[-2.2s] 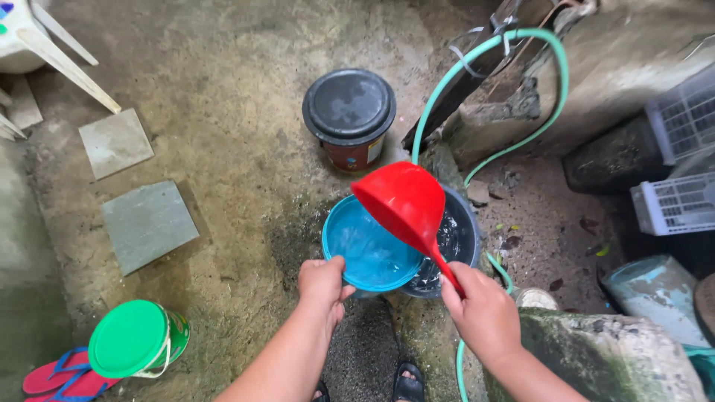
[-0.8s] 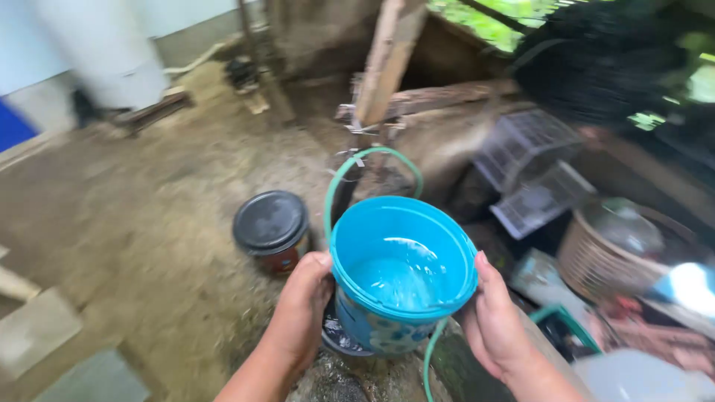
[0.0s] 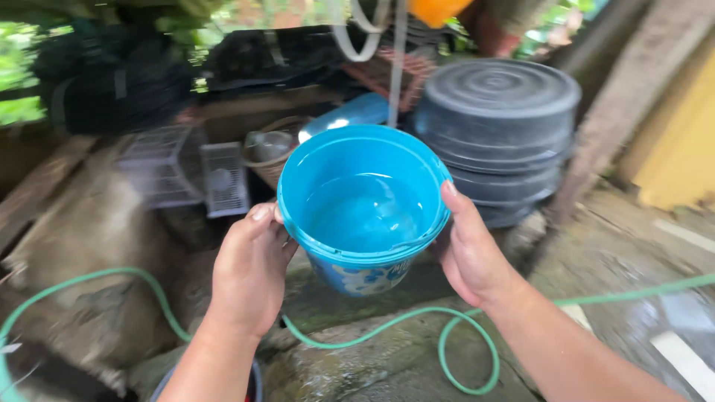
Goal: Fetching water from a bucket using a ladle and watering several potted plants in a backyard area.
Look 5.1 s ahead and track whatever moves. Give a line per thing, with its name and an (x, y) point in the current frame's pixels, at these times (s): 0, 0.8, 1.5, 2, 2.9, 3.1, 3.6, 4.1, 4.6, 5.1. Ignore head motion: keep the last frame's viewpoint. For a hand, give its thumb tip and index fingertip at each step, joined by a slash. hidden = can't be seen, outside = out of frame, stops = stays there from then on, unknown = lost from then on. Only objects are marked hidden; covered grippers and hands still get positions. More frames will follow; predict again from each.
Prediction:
blue plastic cookie tub: (364, 209) outside outside outside outside outside outside outside outside outside
left hand: (260, 213)/(281, 221) (657, 101)/(664, 136) outside outside outside outside outside outside outside outside
right hand: (450, 184)/(412, 175) outside outside outside outside outside outside outside outside outside

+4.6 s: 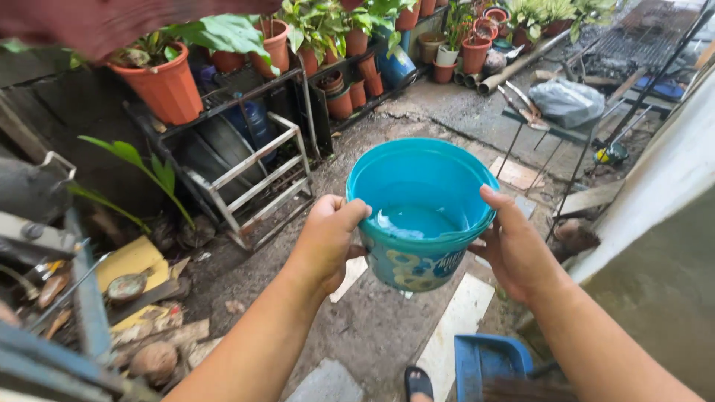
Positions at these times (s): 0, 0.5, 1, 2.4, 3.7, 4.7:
blue plastic cookie tub: (420, 213) (431, 132) (390, 91) (319, 35) (361, 32) (344, 15)
left hand: (366, 210)/(358, 208) (383, 131)/(377, 133) (354, 84)/(347, 89) (290, 35)/(288, 45) outside/(285, 10) (263, 11)/(273, 18)
right hand: (490, 191)/(465, 187) (484, 119)/(463, 131) (429, 82)/(424, 94) (335, 9)/(331, 18) (374, 13)/(375, 17) outside

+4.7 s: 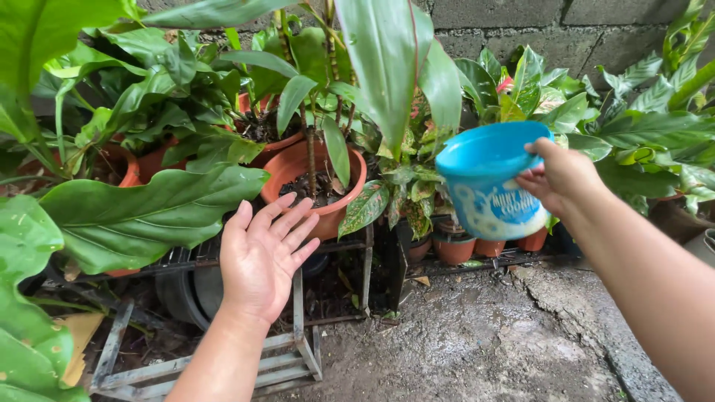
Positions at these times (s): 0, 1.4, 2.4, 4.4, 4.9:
blue plastic cookie tub: (496, 181) (413, 238) (218, 88) hidden hidden
left hand: (243, 202)/(294, 194) (170, 249)/(231, 227) outside outside/(93, 53) outside/(50, 59)
right hand: (528, 146)/(533, 150) (448, 192)/(452, 200) (207, 10)/(231, 32) unknown

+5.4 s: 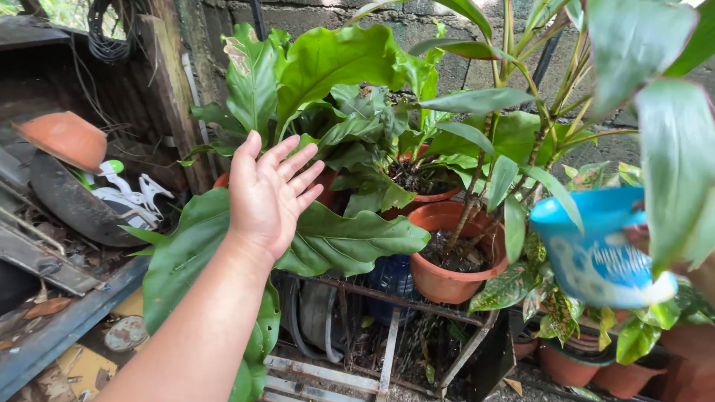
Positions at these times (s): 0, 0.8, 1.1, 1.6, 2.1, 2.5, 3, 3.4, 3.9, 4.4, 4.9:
blue plastic cookie tub: (600, 246) (513, 245) (584, 311) (699, 306) outside outside outside hidden hidden hidden hidden
left hand: (251, 136)/(299, 134) (296, 179)/(336, 172) (280, 205)/(341, 195) (374, 246)/(420, 248) (472, 315)/(504, 321) outside outside outside unknown
right hand: (704, 215)/(692, 222) (524, 208)/(520, 215) (598, 273)/(600, 282) (616, 291)/(669, 293) outside outside unknown

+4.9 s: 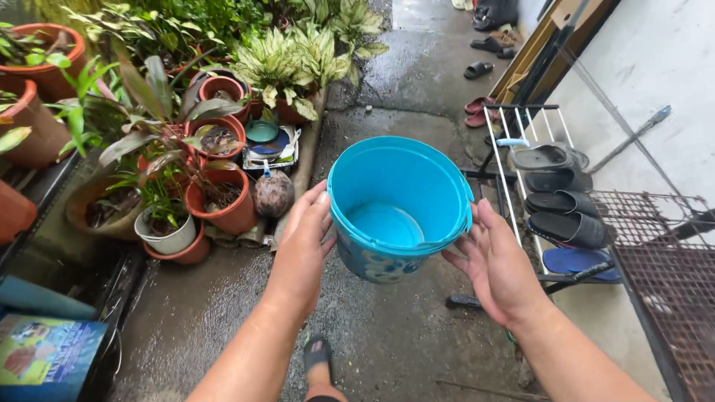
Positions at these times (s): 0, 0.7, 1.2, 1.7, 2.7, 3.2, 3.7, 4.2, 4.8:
blue plastic cookie tub: (398, 209) (388, 92) (433, 38) (458, 26) (476, 22) (519, 21) outside outside outside
left hand: (321, 197)/(329, 181) (350, 74)/(345, 69) (404, 27)/(397, 25) (435, 18)/(423, 19) (450, 19)/(442, 19) (489, 11)/(476, 11) outside outside outside
right hand: (488, 206)/(448, 203) (450, 98)/(430, 109) (476, 40)/(460, 48) (500, 25)/(481, 35) (516, 23)/(498, 30) (571, 19)/(552, 33) outside outside outside

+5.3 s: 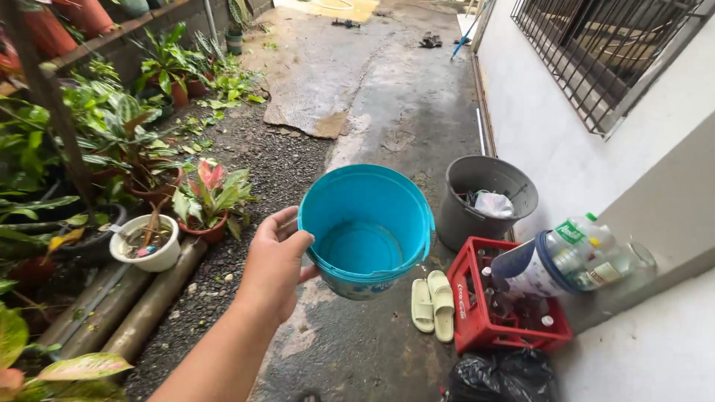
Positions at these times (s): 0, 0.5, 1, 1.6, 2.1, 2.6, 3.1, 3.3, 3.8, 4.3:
blue plastic cookie tub: (365, 231) (377, 225) (384, 225) (389, 186) (419, 163) (428, 149) (450, 118) (452, 114) (464, 109) (447, 92)
left hand: (311, 232)/(299, 210) (326, 219)/(317, 200) (334, 216)/(327, 190) (346, 178)/(341, 168) (386, 156)/(378, 147) (400, 144)/(393, 136) (416, 116)/(413, 116) (421, 112)/(414, 112) (435, 114)/(432, 112) (411, 84)/(417, 87)

